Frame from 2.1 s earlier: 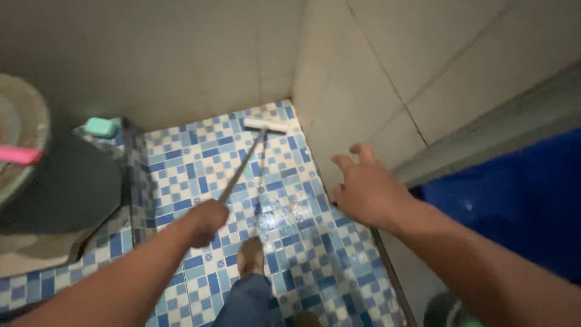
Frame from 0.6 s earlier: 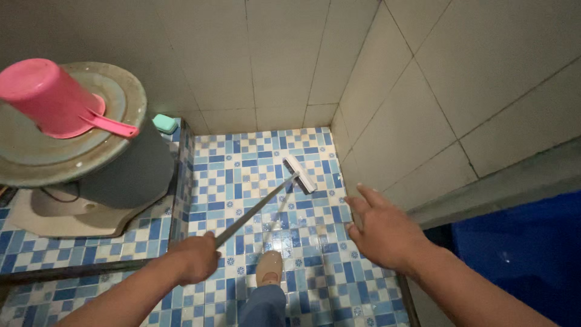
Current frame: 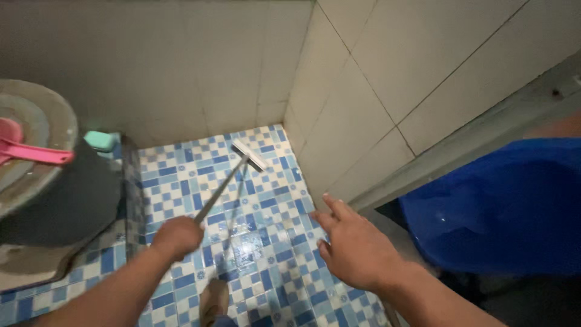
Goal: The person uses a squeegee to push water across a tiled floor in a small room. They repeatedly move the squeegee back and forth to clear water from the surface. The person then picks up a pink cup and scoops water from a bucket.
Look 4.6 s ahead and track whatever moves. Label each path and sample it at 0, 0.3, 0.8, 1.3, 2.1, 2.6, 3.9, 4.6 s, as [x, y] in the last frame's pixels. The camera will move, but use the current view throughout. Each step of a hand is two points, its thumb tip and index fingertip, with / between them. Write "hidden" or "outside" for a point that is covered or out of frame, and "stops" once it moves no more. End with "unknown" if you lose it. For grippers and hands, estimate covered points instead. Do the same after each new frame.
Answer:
long-handled floor squeegee with white head: [225, 183] [209, 181] [207, 161] [206, 148] [207, 190] [215, 176] [206, 226] [227, 222]
left hand: [202, 227]/[194, 235] [176, 235]/[173, 232] [178, 202]/[177, 205] [168, 190]/[166, 191] [148, 226]/[146, 228] [173, 222]/[168, 221] [134, 297]/[131, 286] [216, 239]/[220, 251]
right hand: [323, 246]/[316, 212] [301, 224]/[303, 194] [284, 200]/[286, 173] [280, 204]/[286, 178] [278, 212]/[285, 188] [273, 214]/[279, 186] [285, 217]/[286, 190] [253, 251]/[267, 233]

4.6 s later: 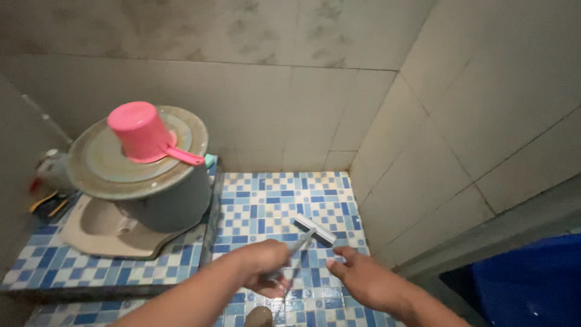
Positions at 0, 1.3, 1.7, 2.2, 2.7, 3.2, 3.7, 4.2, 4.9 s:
long-handled floor squeegee with white head: [300, 243] [320, 227] [311, 207] [293, 203] [283, 193] [337, 236] [340, 215] [288, 175] [289, 177]
left hand: [291, 254]/[290, 268] [281, 221]/[278, 195] [270, 211]/[265, 188] [269, 212]/[261, 193] [258, 216]/[247, 197] [319, 248]/[305, 229] [296, 221]/[287, 206] [285, 192]/[277, 184] [269, 199]/[260, 199]
right hand: [331, 263]/[339, 255] [357, 264]/[359, 265] [347, 231]/[345, 234] [330, 227]/[330, 230] [322, 214]/[323, 214] [385, 264]/[391, 269] [407, 234]/[400, 233] [324, 190]/[323, 192] [329, 192]/[325, 195]

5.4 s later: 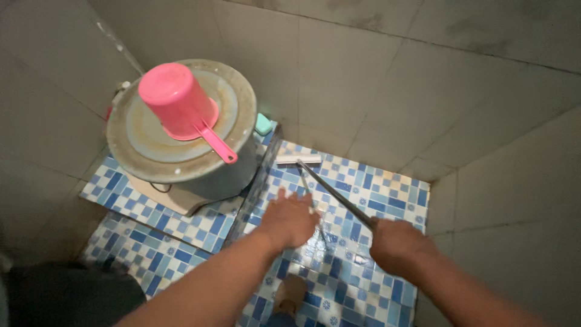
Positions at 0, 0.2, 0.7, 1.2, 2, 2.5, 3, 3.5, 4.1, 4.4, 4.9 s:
long-handled floor squeegee with white head: [333, 193] [353, 213] [340, 193] [408, 295] [445, 247] [439, 259] [398, 240] [429, 257] [404, 244] [362, 295] outside
left hand: [319, 214]/[308, 193] [315, 216]/[303, 198] [326, 228]/[316, 208] [370, 300]/[357, 269] [370, 258]/[365, 232] [392, 247]/[391, 225] [352, 232]/[350, 212] [380, 245]/[378, 224] [345, 241]/[340, 219] [341, 266]/[332, 240] outside/[267, 316]
right hand: [383, 240]/[382, 233] [403, 261]/[398, 261] [381, 250]/[379, 238] outside outside/[473, 317] outside outside/[430, 304] outside outside outside outside

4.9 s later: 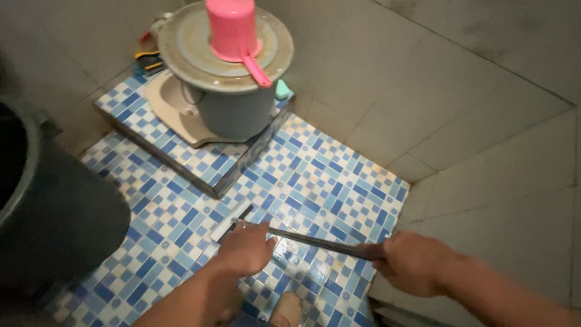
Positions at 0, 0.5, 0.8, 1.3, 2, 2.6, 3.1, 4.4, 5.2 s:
long-handled floor squeegee with white head: [304, 239] [272, 234] [204, 207] [163, 160] [251, 233] [267, 249] [188, 214] [276, 183] [205, 203]
left hand: [277, 236]/[267, 222] [215, 225]/[207, 210] [187, 204]/[181, 194] [139, 201]/[133, 193] [245, 234]/[232, 222] [249, 232]/[231, 226] [214, 221]/[201, 217] [262, 179]/[252, 185] [244, 173]/[223, 169]
right hand: [378, 264]/[357, 251] [362, 234]/[353, 227] [267, 224]/[272, 224] [230, 170]/[230, 167] [321, 232]/[323, 228] [332, 229]/[312, 218] [268, 198]/[257, 193] [312, 148]/[296, 158] [247, 149]/[229, 163]

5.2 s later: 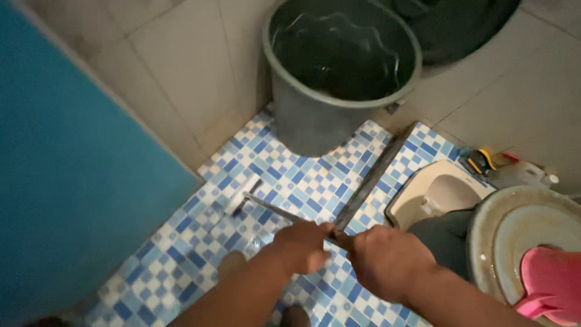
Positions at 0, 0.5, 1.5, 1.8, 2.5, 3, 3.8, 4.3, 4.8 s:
long-handled floor squeegee with white head: [289, 215] [197, 247] [239, 247] [245, 171] [120, 147] [89, 141] [121, 102] [121, 102] hidden
left hand: [325, 252]/[327, 227] [262, 249]/[255, 243] [303, 245]/[297, 238] [246, 195]/[237, 191] [113, 109]/[101, 117] [92, 115]/[86, 138] [261, 164]/[222, 191] [359, 236]/[330, 231] [395, 244]/[379, 227]
right hand: [352, 257]/[334, 235] [282, 255]/[254, 248] [315, 244]/[308, 221] [279, 205]/[301, 137] [222, 168]/[233, 116] [221, 151]/[235, 106] [298, 210]/[330, 167] outside outside

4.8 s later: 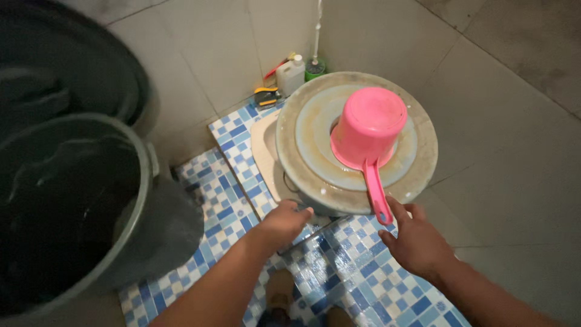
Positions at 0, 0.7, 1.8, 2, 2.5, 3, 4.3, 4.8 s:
pink plastic water dipper: [369, 129] [386, 123] [247, 107] [195, 69] [194, 61] [230, 17] [167, 38] outside
left hand: [310, 208]/[293, 206] [313, 190]/[312, 200] [300, 170]/[316, 188] [254, 142]/[266, 157] [229, 119]/[226, 122] [246, 81]/[249, 91] [214, 112]/[215, 123] [191, 58]/[192, 77]
right hand: [383, 234]/[393, 197] [376, 191]/[406, 177] [297, 191]/[300, 165] [262, 160]/[266, 145] [313, 121]/[322, 113] [326, 90]/[334, 79] [324, 40]/[324, 7] unknown

